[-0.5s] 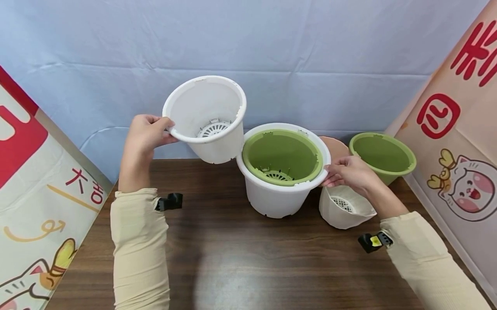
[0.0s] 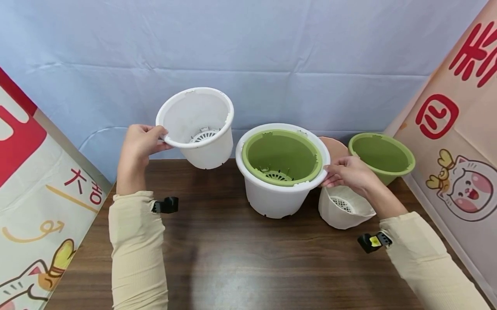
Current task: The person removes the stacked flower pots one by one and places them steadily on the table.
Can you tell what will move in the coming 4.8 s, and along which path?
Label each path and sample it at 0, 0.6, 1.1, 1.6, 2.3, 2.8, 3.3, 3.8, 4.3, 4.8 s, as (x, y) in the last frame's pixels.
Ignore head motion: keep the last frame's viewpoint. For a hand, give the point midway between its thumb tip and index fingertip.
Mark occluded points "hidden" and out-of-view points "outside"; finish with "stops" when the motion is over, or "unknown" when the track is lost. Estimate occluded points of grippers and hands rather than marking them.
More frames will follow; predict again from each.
small white flower pot: (197, 127) (200, 147) (202, 155) (207, 161) (211, 165) stops
left hand: (172, 131) (179, 149) (183, 160) (189, 164) (196, 168) (196, 169) (191, 161) (198, 151) (220, 150) (240, 152)

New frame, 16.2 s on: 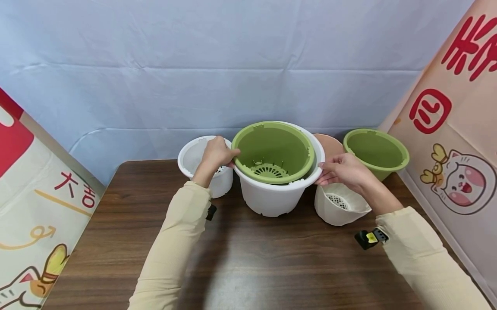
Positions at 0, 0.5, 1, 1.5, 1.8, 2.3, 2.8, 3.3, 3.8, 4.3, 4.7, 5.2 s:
large green flower pot with label: (273, 156) (272, 156) (273, 155) (273, 154) (273, 154) (274, 154) (276, 154) (275, 149) (274, 143) (275, 134) (275, 124) (269, 116)
left hand: (240, 155) (240, 155) (240, 153) (241, 152) (241, 152) (241, 151) (242, 152) (242, 148) (241, 142) (239, 133) (236, 126) (227, 119)

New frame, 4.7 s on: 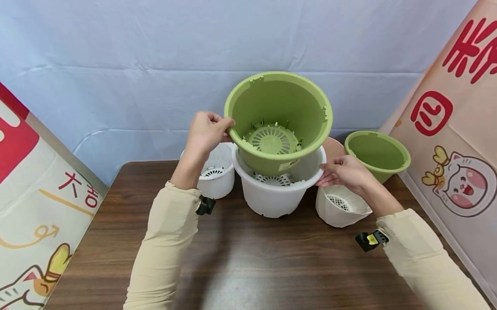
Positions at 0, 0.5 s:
large green flower pot with label: (277, 125) (271, 116)
left hand: (239, 126) (231, 119)

